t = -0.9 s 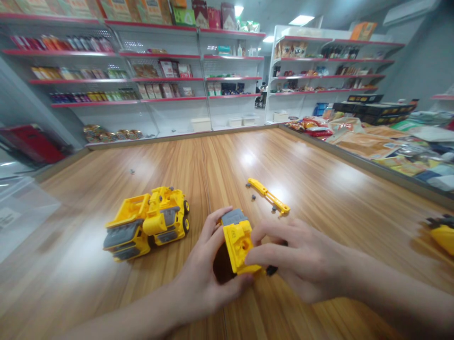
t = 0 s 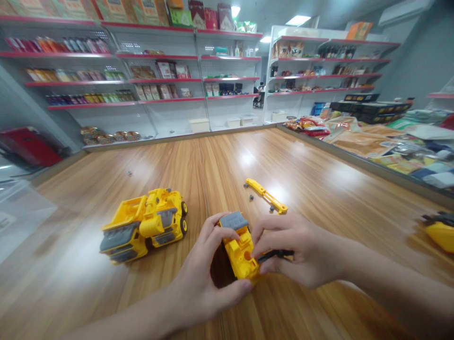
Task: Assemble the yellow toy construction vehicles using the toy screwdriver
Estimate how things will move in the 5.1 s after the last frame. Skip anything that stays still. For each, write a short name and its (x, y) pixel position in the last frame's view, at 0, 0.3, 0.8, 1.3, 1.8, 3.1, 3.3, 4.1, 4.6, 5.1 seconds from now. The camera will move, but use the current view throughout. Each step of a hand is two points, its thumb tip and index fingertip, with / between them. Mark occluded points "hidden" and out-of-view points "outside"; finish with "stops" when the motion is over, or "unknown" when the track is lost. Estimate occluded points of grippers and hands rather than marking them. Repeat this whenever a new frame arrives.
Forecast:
yellow toy truck with gray cab: (238, 246) (240, 250) (241, 252) (245, 253) stops
yellow crane turret base: (243, 255) (244, 259) (245, 263) (247, 262) (249, 264) (250, 264) (250, 264) (250, 264) (249, 266) (248, 268)
black toy screwdriver: (274, 254) (273, 268) (274, 265) (280, 202) (273, 214) (267, 223) (267, 220) (269, 229) (265, 246) (253, 253)
small gray screw: (272, 210) (272, 210) (272, 210) (272, 210) hidden (251, 268) stops
left hand: (246, 282)/(242, 244) (248, 289)/(242, 246) (248, 292)/(245, 251) (242, 286)/(247, 247) (247, 292)/(248, 251) (250, 296)/(248, 252) (250, 297)/(248, 252) (250, 295)/(252, 248) (251, 299)/(250, 253) (252, 299)/(255, 238)
right hand: (266, 267)/(256, 264) (266, 286)/(259, 279) (262, 293)/(262, 285) (272, 204)/(274, 212) (270, 217)/(268, 220) (263, 231)/(259, 226) (265, 229)/(253, 221) (258, 238)/(257, 225) (252, 259)/(252, 248) (262, 263)/(233, 245)

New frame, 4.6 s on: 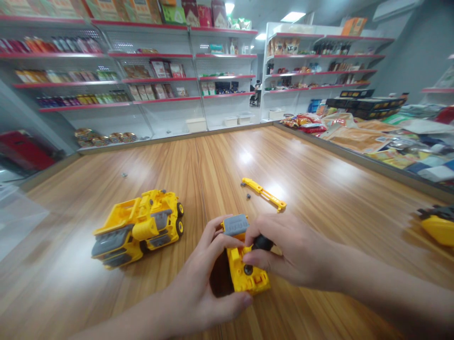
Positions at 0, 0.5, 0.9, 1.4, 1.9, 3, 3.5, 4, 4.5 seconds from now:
yellow toy truck with gray cab: (243, 255) (242, 256) (241, 256) (241, 257) (243, 253) (240, 265) stops
yellow crane turret base: (245, 266) (244, 269) (244, 270) (243, 272) (250, 253) (252, 259) (250, 260) (249, 261) (247, 262)
black toy screwdriver: (261, 246) (247, 255) (247, 258) (249, 265) (258, 238) (258, 237) (255, 239) (255, 244) (258, 249)
small gray screw: (248, 270) (248, 271) (249, 272) (253, 263) (257, 256) (260, 253) (257, 254) hidden hidden
left hand: (248, 300)/(247, 254) (249, 300)/(250, 238) (248, 298)/(251, 237) (248, 299)/(251, 245) (237, 276)/(234, 228) (230, 276)/(246, 250) (239, 277)/(237, 269) stops
right hand: (247, 260)/(248, 249) (257, 264)/(226, 247) (254, 269)/(226, 249) (255, 271)/(234, 259) (254, 239)/(243, 229) (261, 240)/(241, 227) (264, 245)/(240, 227) (261, 252)/(238, 236) (261, 256)/(241, 243)

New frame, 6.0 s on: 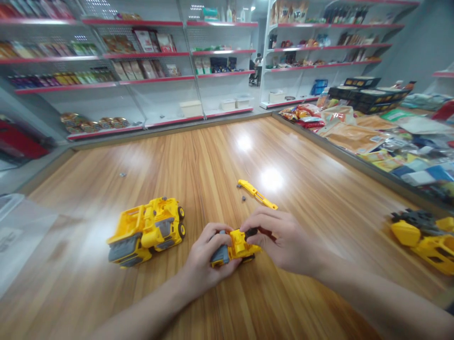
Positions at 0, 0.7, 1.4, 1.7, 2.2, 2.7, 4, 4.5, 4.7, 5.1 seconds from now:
yellow toy truck with gray cab: (233, 251) (233, 255) (230, 246) (230, 240) (228, 238) (229, 238) (234, 254) stops
yellow crane turret base: (240, 244) (242, 250) (238, 245) (238, 243) (235, 246) (232, 251) hidden hidden hidden hidden
yellow crane boom: (257, 195) (257, 195) (257, 195) (257, 195) (257, 198) (283, 205) (252, 239) (249, 239) stops
black toy screwdriver: (252, 232) (252, 238) (251, 230) (262, 224) (279, 214) (295, 205) hidden (262, 250) (261, 250) (258, 250)
left hand: (235, 258)/(232, 248) (234, 264)/(233, 253) (228, 252)/(231, 244) (218, 241)/(228, 239) (234, 263)/(236, 251) (221, 262)/(230, 258) (238, 292)/(243, 280) (238, 292)/(242, 281) (239, 295)/(240, 283) (242, 298)/(239, 284)
right hand: (251, 238)/(243, 235) (252, 246)/(242, 242) (251, 234)/(245, 226) (277, 198)/(267, 199) (269, 209)/(273, 210) (283, 179)/(276, 188) (252, 232)/(250, 241) (243, 272)/(238, 249) (244, 265)/(240, 257) (241, 268)/(240, 267)

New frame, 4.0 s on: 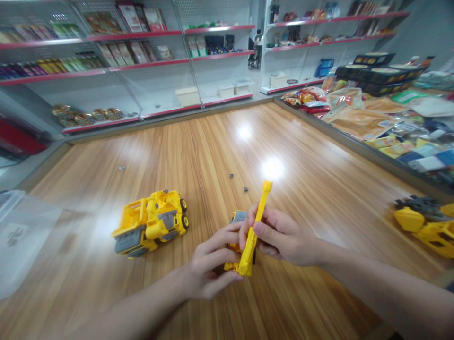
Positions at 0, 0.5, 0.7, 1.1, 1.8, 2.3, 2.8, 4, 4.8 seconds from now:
yellow toy truck with gray cab: (238, 244) (239, 244) (239, 245) (239, 244) (239, 236) (250, 236) (238, 247) (235, 263) (235, 270)
yellow crane turret base: hidden hidden hidden hidden hidden (260, 232) (248, 238) (242, 250) (242, 253)
yellow crane boom: (255, 230) (253, 230) (253, 229) (251, 230) (248, 217) (234, 210) (218, 238) (205, 275) (215, 273)
black toy screwdriver: hidden (266, 240) (265, 240) (262, 240) (266, 240) (280, 220) (270, 220) hidden (264, 239)
small gray screw: hidden hidden hidden hidden hidden (265, 230) hidden (244, 243) (243, 247)
left hand: (242, 279)/(248, 268) (243, 279)/(247, 269) (244, 281)/(245, 271) (246, 284)/(244, 272) (247, 274)/(245, 256) (230, 244)/(211, 206) (240, 278)/(230, 218) (216, 266)/(230, 250) (225, 287)/(239, 269)
right hand: (255, 223)/(254, 232) (247, 262)/(241, 239) (248, 256)/(244, 247) (246, 258)/(244, 257) (245, 248)/(235, 225) (263, 224)/(246, 213) (252, 230)/(243, 214) (250, 254)/(240, 234) (248, 265)/(242, 243)

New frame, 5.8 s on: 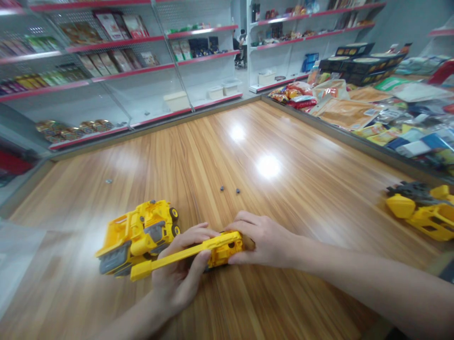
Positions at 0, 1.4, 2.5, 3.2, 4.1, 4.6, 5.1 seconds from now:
yellow toy truck with gray cab: (219, 253) (215, 253) (216, 252) (215, 251) (215, 249) (224, 252) (223, 275)
yellow crane boom: (188, 252) (184, 251) (181, 249) (183, 251) (186, 246) (200, 243) (201, 282)
small gray screw: (232, 245) (228, 242) (229, 239) (229, 239) (227, 239) (238, 238) (230, 247)
left hand: (207, 250)/(210, 243) (199, 248)/(199, 240) (198, 246)/(196, 238) (202, 247)/(204, 240) (200, 246)/(201, 238) (202, 264)/(212, 233) (193, 246)/(213, 231)
right hand: (231, 266)/(226, 234) (230, 255)/(224, 217) (232, 256)/(222, 218) (232, 250)/(222, 219) (251, 205)/(243, 191) (259, 204)/(236, 192) unknown

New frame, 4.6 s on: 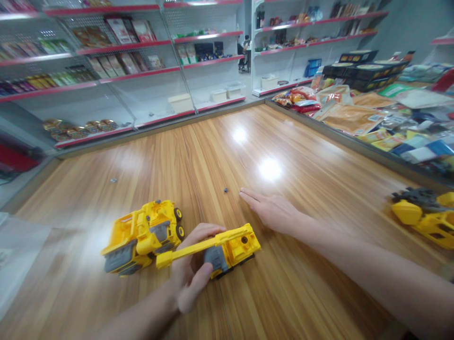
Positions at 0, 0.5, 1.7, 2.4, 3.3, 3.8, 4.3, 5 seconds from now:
yellow toy truck with gray cab: (230, 253) (229, 277) (225, 286) (228, 291) (240, 294) (241, 295) (245, 293) (245, 295)
yellow crane turret base: (240, 245) (234, 257) (228, 265) (233, 267) (238, 271) (238, 272) (241, 274) (241, 276)
yellow crane boom: (206, 244) (207, 283) (206, 286) (213, 290) (225, 296) (226, 297) stops
small gray screw: (244, 240) (235, 248) (228, 256) (233, 259) hidden hidden hidden hidden
small gray screw: (241, 191) hidden hidden (237, 247) (233, 249) stops
left hand: (208, 265)/(218, 234) (199, 247)/(219, 232) (222, 252)/(229, 243) (224, 251)/(227, 244) (231, 262)/(238, 248) (232, 264)/(237, 250) (234, 270)/(238, 249) (233, 269)/(236, 250)

